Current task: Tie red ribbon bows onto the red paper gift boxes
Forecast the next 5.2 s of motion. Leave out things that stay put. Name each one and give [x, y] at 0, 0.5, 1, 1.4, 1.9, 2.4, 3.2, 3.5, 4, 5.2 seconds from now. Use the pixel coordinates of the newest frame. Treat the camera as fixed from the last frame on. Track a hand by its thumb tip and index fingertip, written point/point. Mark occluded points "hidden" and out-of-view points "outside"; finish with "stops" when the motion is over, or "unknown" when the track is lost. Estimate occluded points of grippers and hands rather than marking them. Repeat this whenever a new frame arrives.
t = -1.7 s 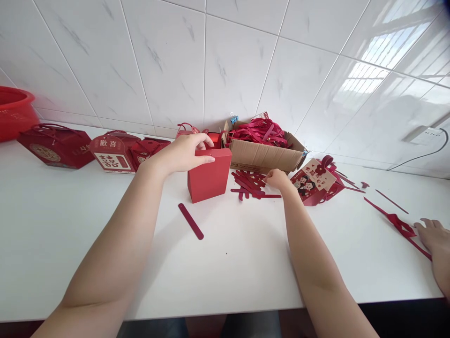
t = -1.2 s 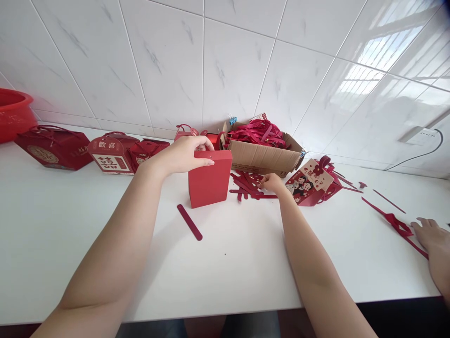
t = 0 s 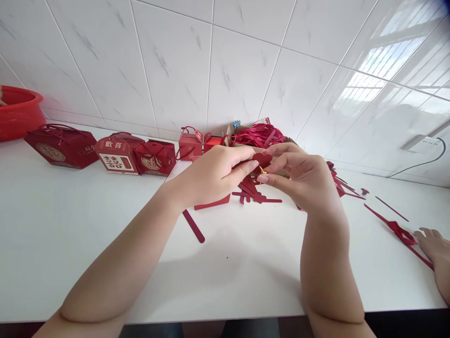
plain red paper gift box: [212, 191] [212, 191] [213, 183] [218, 185] [250, 182] [258, 174] [258, 174] [239, 183] [233, 193] [221, 194]
dark red handle strip: [261, 160] [262, 165] [229, 198] [227, 200] [255, 189] [265, 183] [265, 183] [240, 189] [245, 182] [254, 211]
white printed wedding card: hidden hidden hidden hidden hidden [263, 118] [265, 97] [250, 123] [217, 182] [227, 187]
left hand: [258, 164]/[236, 177] [256, 172]/[241, 188] [216, 167]/[210, 152] [222, 175]/[218, 166] [264, 147]/[258, 149] [254, 124]/[251, 122] [253, 89]/[251, 88] unknown
right hand: [258, 178]/[267, 178] [255, 179]/[270, 175] [246, 194]/[252, 188] [242, 195]/[242, 190] [262, 184]/[265, 181] [267, 186]/[270, 182] [265, 185]/[268, 181] [245, 186]/[247, 184] [237, 191]/[239, 190] [258, 206]/[262, 208]

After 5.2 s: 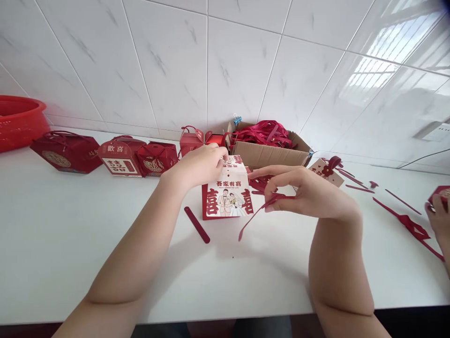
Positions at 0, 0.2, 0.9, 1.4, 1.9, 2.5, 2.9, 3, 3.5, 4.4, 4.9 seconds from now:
dark red handle strip: [257, 212] [242, 220] [233, 193] [231, 191] [236, 190] [235, 191] [232, 191] [232, 191] [232, 189] [231, 191] [226, 187]
white printed wedding card: [229, 188] [229, 189] [226, 171] [230, 170] [232, 180] [230, 182] stops
left hand: [218, 165]/[225, 164] [222, 165]/[226, 165] [213, 178]/[217, 141] [214, 170]/[220, 155] [219, 167]/[221, 166] [232, 171]/[231, 170] [228, 174]/[227, 173] [228, 175]/[226, 173] [229, 173]/[228, 172] [229, 172]/[225, 172] [227, 174]/[226, 177]
right hand: [261, 207]/[265, 209] [243, 193]/[246, 194] [238, 184]/[240, 185] [240, 178]/[242, 181] [241, 178]/[243, 180] [243, 178]/[240, 180] [238, 179]/[238, 181] [238, 179]/[238, 181] [239, 179]/[241, 181] [237, 179]/[238, 179] [236, 175]/[236, 174]

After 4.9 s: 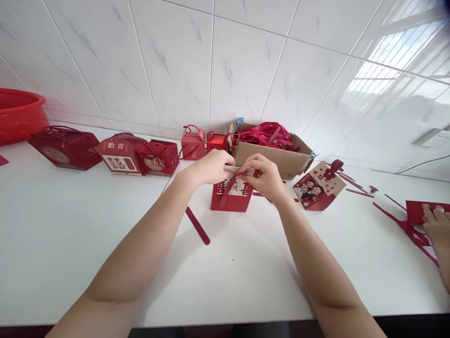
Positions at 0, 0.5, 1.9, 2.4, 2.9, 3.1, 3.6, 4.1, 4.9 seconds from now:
plain red paper gift box: [231, 193] [230, 195] [236, 192] [237, 192] [239, 186] [239, 185] [241, 183] stops
dark red handle strip: [229, 188] [229, 190] [231, 170] [231, 148] [232, 157] [231, 159] [234, 162] stops
left hand: [230, 174]/[229, 178] [230, 177]/[230, 181] [222, 175]/[215, 170] [233, 137]/[229, 125] [228, 153]/[241, 146] [228, 154]/[241, 152] [241, 161]/[247, 162] [233, 161]/[247, 164] [229, 163]/[247, 163]
right hand: [239, 176]/[239, 175] [236, 179]/[239, 177] [238, 172]/[248, 174] [238, 173]/[249, 174] [240, 172]/[248, 176] [241, 174]/[245, 179] [243, 172]/[248, 177] [245, 172]/[250, 176] [245, 168]/[252, 173]

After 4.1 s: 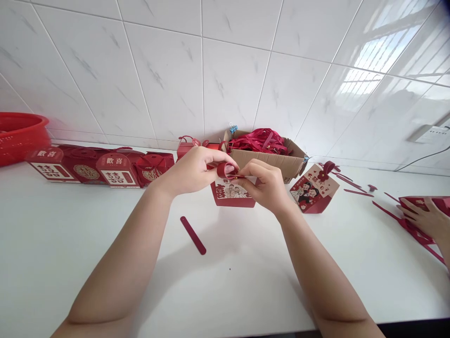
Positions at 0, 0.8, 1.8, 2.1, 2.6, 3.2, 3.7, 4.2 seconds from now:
dark red handle strip: [224, 169] [226, 170] [224, 174] [224, 175] [227, 177] [230, 172] [231, 168] [233, 164]
left hand: [223, 170]/[237, 172] [219, 172]/[237, 171] [225, 171]/[233, 174] [228, 172]/[234, 174] [227, 171]/[234, 176] [227, 171]/[237, 172] [228, 172]/[236, 171] [231, 174]/[236, 167]
right hand: [235, 179]/[241, 183] [236, 175]/[243, 180] [236, 174]/[235, 172] [236, 174]/[236, 173] [237, 179]/[233, 174] [236, 173]/[235, 170] [239, 171]/[240, 171] [236, 173]/[242, 175]

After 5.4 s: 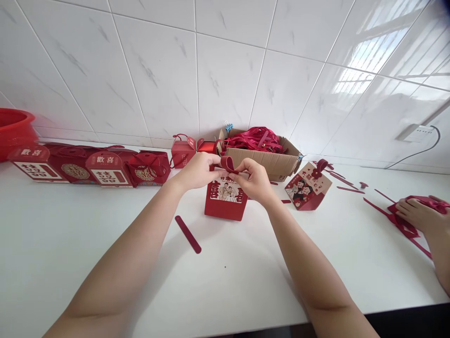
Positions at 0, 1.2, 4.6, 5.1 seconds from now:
plain red paper gift box: [226, 199] [296, 189] [314, 189] [314, 189]
dark red handle strip: [228, 163] [313, 161] [334, 160] [334, 160]
white printed wedding card: [227, 191] [299, 177] [321, 175] [321, 175]
red gift box with rounded flaps: [37, 165] [37, 165] [34, 165] [57, 168]
left hand: [231, 174]/[230, 172] [230, 165]/[228, 156] [113, 140]/[69, 138] [56, 162]/[33, 170]
right hand: [231, 174]/[238, 176] [304, 177]/[311, 178] unknown

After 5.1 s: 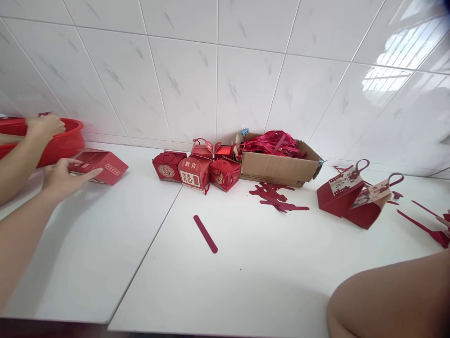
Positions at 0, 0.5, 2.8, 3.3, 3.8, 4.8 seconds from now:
red gift box with rounded flaps: [100, 167] [206, 204] [240, 209] [242, 206] [245, 208] [245, 212]
long red ribbon: hidden hidden hidden [343, 132] [296, 185] [280, 213]
left hand: [101, 162]/[84, 169] [195, 204]/[191, 184] [241, 225]/[230, 182] [242, 224]/[230, 183] [241, 225]/[230, 182] [239, 231]/[234, 185]

